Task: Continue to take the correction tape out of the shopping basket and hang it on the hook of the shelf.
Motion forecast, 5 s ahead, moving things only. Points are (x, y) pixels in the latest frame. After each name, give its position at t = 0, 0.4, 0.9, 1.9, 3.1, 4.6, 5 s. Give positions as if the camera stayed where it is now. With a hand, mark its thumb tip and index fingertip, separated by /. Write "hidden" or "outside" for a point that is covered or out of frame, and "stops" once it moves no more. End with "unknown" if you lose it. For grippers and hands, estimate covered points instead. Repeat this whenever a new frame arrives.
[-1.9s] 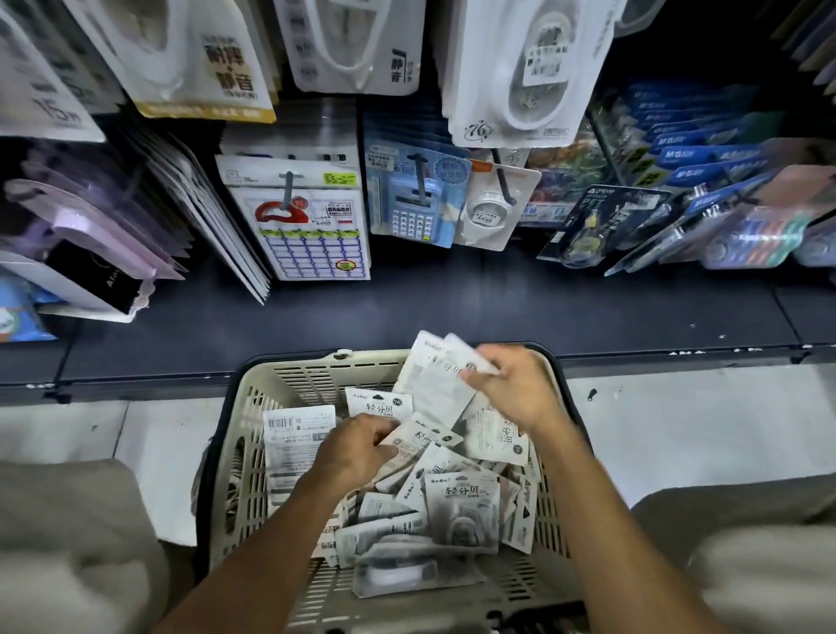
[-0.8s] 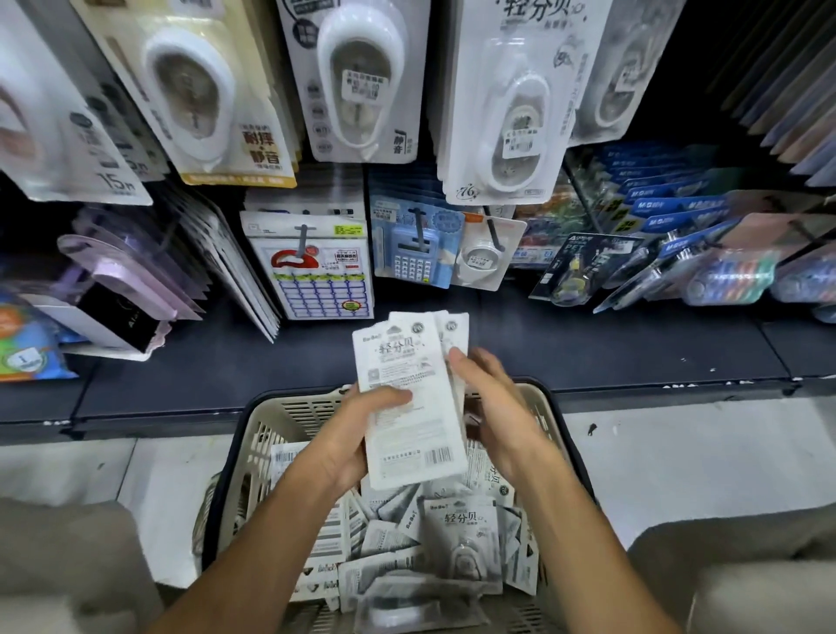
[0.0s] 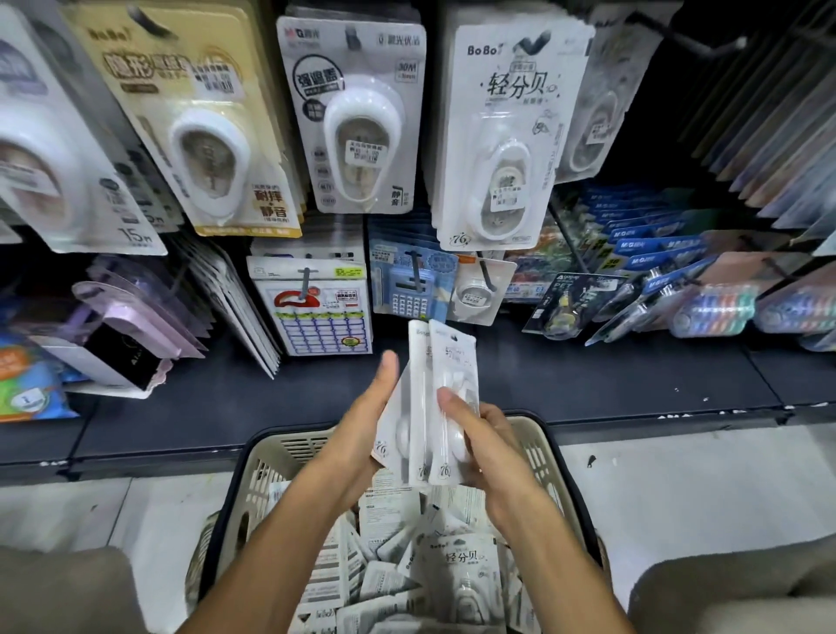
white correction tape pack: (453, 399) (496, 368) (727, 147) (704, 30) hidden hidden hidden
bunch of white correction tape packs: (408, 412) (420, 375) (469, 147) (540, 180) (696, 147) (642, 91) (642, 91)
white correction tape pack: (462, 578) hidden hidden hidden hidden (444, 581) (420, 526)
pink correction tape pack: (320, 575) hidden hidden hidden hidden (307, 553) (299, 576)
left hand: (429, 377)/(442, 387) (457, 427)/(440, 362) (476, 234)/(467, 164) (527, 235)/(526, 158) (436, 217)/(426, 121) (333, 571)/(345, 546) (394, 525)/(393, 479)
right hand: (436, 392)/(441, 402) (513, 374)/(495, 359) (764, 129)/(732, 144) (587, 217)/(578, 197) (699, 195)/(702, 168) (447, 586)/(439, 540) (427, 492)/(426, 467)

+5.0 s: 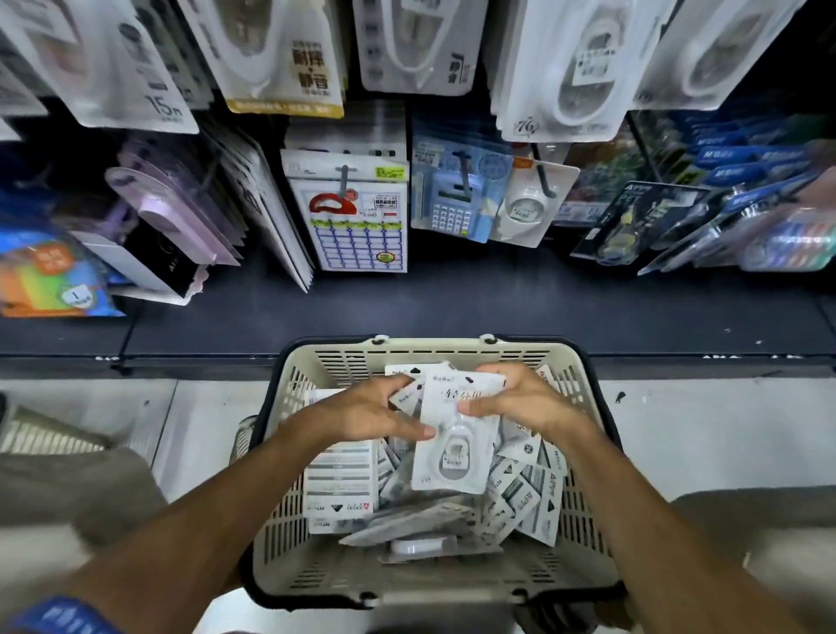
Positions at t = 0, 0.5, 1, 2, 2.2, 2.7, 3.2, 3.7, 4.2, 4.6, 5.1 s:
white correction tape pack: (456, 431) (491, 298) (687, 92) outside outside outside hidden hidden hidden hidden hidden
white correction tape pack: (406, 390) (422, 285) (457, 252) (520, 32) (569, 30) outside outside stops
pink correction tape pack: (340, 464) (340, 464) (340, 464) (340, 464) (340, 464) (340, 464) (340, 464) (340, 464) (338, 444) (338, 473) (348, 479)
left hand: (429, 430)/(428, 390) (453, 297)/(427, 263) (454, 156)/(467, 163) outside outside outside (550, 43)/outside (363, 420)/(374, 394) (319, 417)/(350, 386) (328, 470)/(361, 413) (342, 497)/(372, 408)
right hand: (462, 404)/(461, 382) (515, 255)/(507, 248) (696, 144)/(719, 64) outside (802, 81)/outside (833, 104)/outside outside (486, 456)/(482, 441) (455, 444)/(446, 442) (450, 460)/(444, 455) (449, 457)/(443, 455)

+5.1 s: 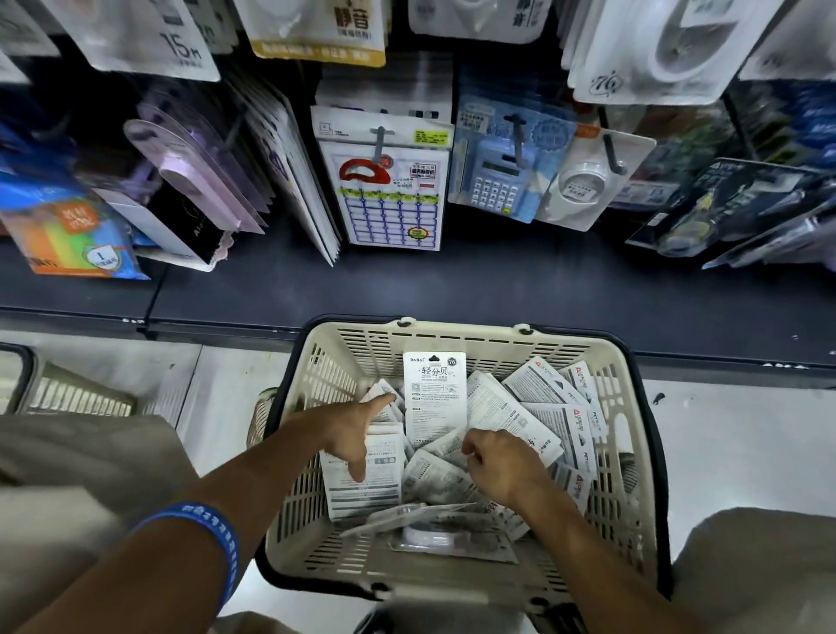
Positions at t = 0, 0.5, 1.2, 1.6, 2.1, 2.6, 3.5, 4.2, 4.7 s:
pink correction tape pack: hidden (467, 337) outside outside hidden hidden hidden hidden hidden
green correction tape pack: hidden (454, 309) (502, 277) (526, 265) (592, 65) (576, 73) (703, 79) outside outside
pink correction tape pack: (364, 468) (456, 293) (501, 307) (566, 328) outside outside hidden outside outside
left hand: (358, 483)/(392, 393) (401, 337)/(441, 273) (680, 170)/(598, 143) (714, 262)/(667, 238) outside outside outside outside outside
right hand: (470, 453)/(463, 449) (480, 271)/(411, 335) (712, 215)/(622, 195) (785, 208)/(695, 193) outside outside outside outside outside

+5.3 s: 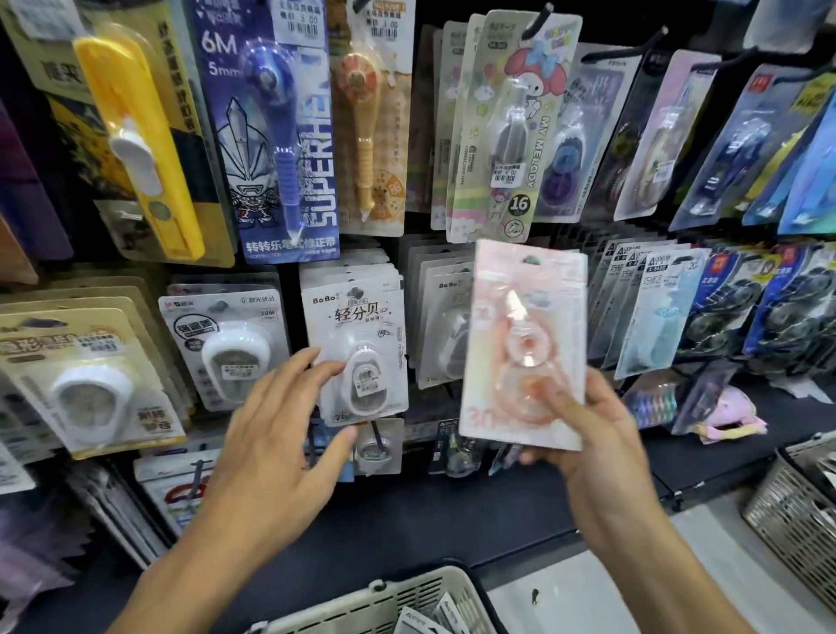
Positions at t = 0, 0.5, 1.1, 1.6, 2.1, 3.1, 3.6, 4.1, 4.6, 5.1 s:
green correction tape pack: (537, 331) (505, 327) stops
pink correction tape pack: (525, 345) (592, 343) (508, 386) stops
peach correction tape pack: hidden hidden hidden hidden hidden outside (426, 607) (380, 584) (331, 600) outside
purple correction tape pack: hidden hidden hidden hidden hidden hidden (416, 548) (348, 545) (285, 565) (285, 617)
left hand: (354, 425)/(344, 361) (362, 446)/(346, 359) outside outside outside outside outside/(390, 614) outside/(348, 613) outside/(315, 611) outside
right hand: (545, 385)/(543, 368) (600, 371)/(604, 369) outside outside outside/(450, 602) outside (453, 589)/(443, 570) (457, 494)/(432, 547) outside outside

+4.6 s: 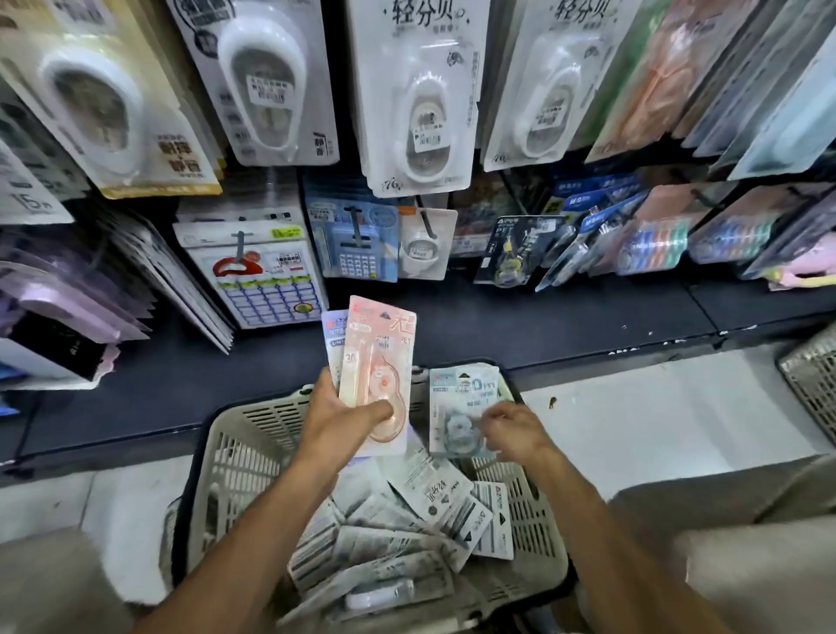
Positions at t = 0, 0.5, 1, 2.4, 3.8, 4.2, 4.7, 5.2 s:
peach correction tape pack: (378, 375) (368, 418) (360, 395) (375, 458) (351, 476) (346, 476) (360, 358) (426, 222)
purple correction tape pack: (334, 342) (336, 385) (327, 370) (348, 386) (335, 401) (335, 399) (362, 239) hidden
light blue correction tape pack: (464, 410) (441, 405) (441, 405) hidden hidden hidden hidden hidden
purple correction tape pack: (491, 520) (488, 546) (467, 473) (454, 498) (432, 502) (434, 481) (578, 279) hidden
pink correction tape pack: hidden hidden (455, 454) (428, 408) (401, 446) (399, 495) (462, 281) (504, 96)
left hand: (387, 416)/(364, 382) (376, 453)/(352, 416) (366, 443)/(346, 403) (380, 479)/(375, 436) (358, 493)/(346, 452) (350, 495)/(343, 459) (373, 382)/(369, 322) (503, 125)/(492, 135)
right hand: (470, 427)/(475, 422) (479, 496)/(481, 482) (470, 440)/(463, 411) (444, 417)/(438, 420) (408, 501)/(438, 495) (420, 487)/(437, 474) (538, 326)/(530, 288) (632, 125)/(589, 94)

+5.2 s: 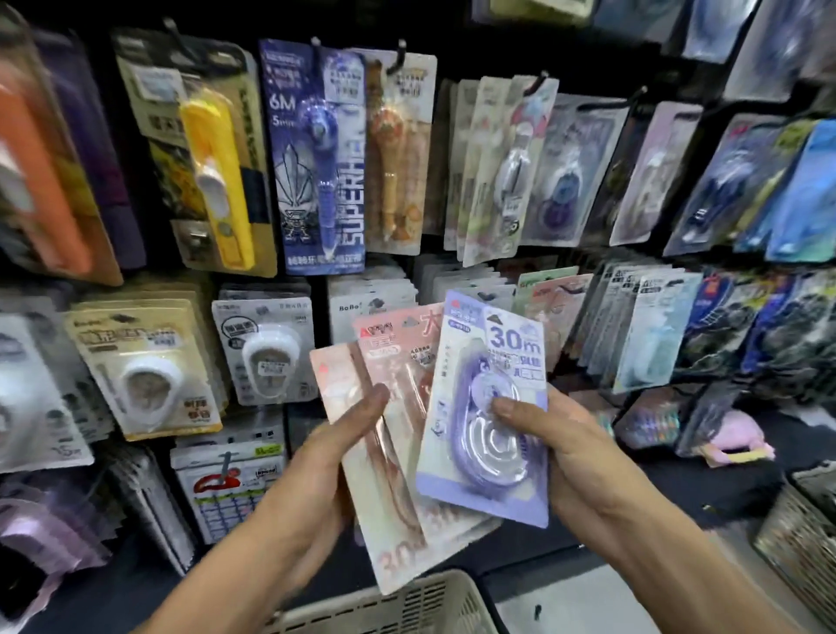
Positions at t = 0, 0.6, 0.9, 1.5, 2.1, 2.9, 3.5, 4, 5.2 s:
peach correction tape pack: (372, 471) (370, 451) (393, 447) (365, 439) (397, 413) (425, 411) (440, 412) (557, 352) (544, 343)
purple correction tape pack: hidden hidden hidden hidden (405, 287) (437, 292) (441, 293) (411, 342) (608, 381)
purple correction tape pack: (487, 408) (584, 337) (611, 349) (597, 347) (544, 310) (544, 310) (544, 310) hidden hidden
pink correction tape pack: (411, 405) (435, 388) (481, 423) (451, 403) (461, 377) (612, 357) (561, 315) hidden hidden
left hand: (413, 419)/(418, 401) (424, 395)/(413, 363) (468, 445)/(460, 397) (436, 421)/(432, 376) (461, 387)/(450, 348) (448, 381)/(433, 352) (465, 383)/(443, 351) (424, 370)/(411, 332) (404, 395)/(396, 348)
right hand: (491, 411)/(474, 378) (587, 350)/(575, 340) (616, 347)/(639, 348) (600, 339)/(606, 346) (477, 409)/(475, 376) (629, 362)/(620, 351) (527, 374)/(534, 360) (570, 349)/(572, 316) (618, 370)/(615, 344)

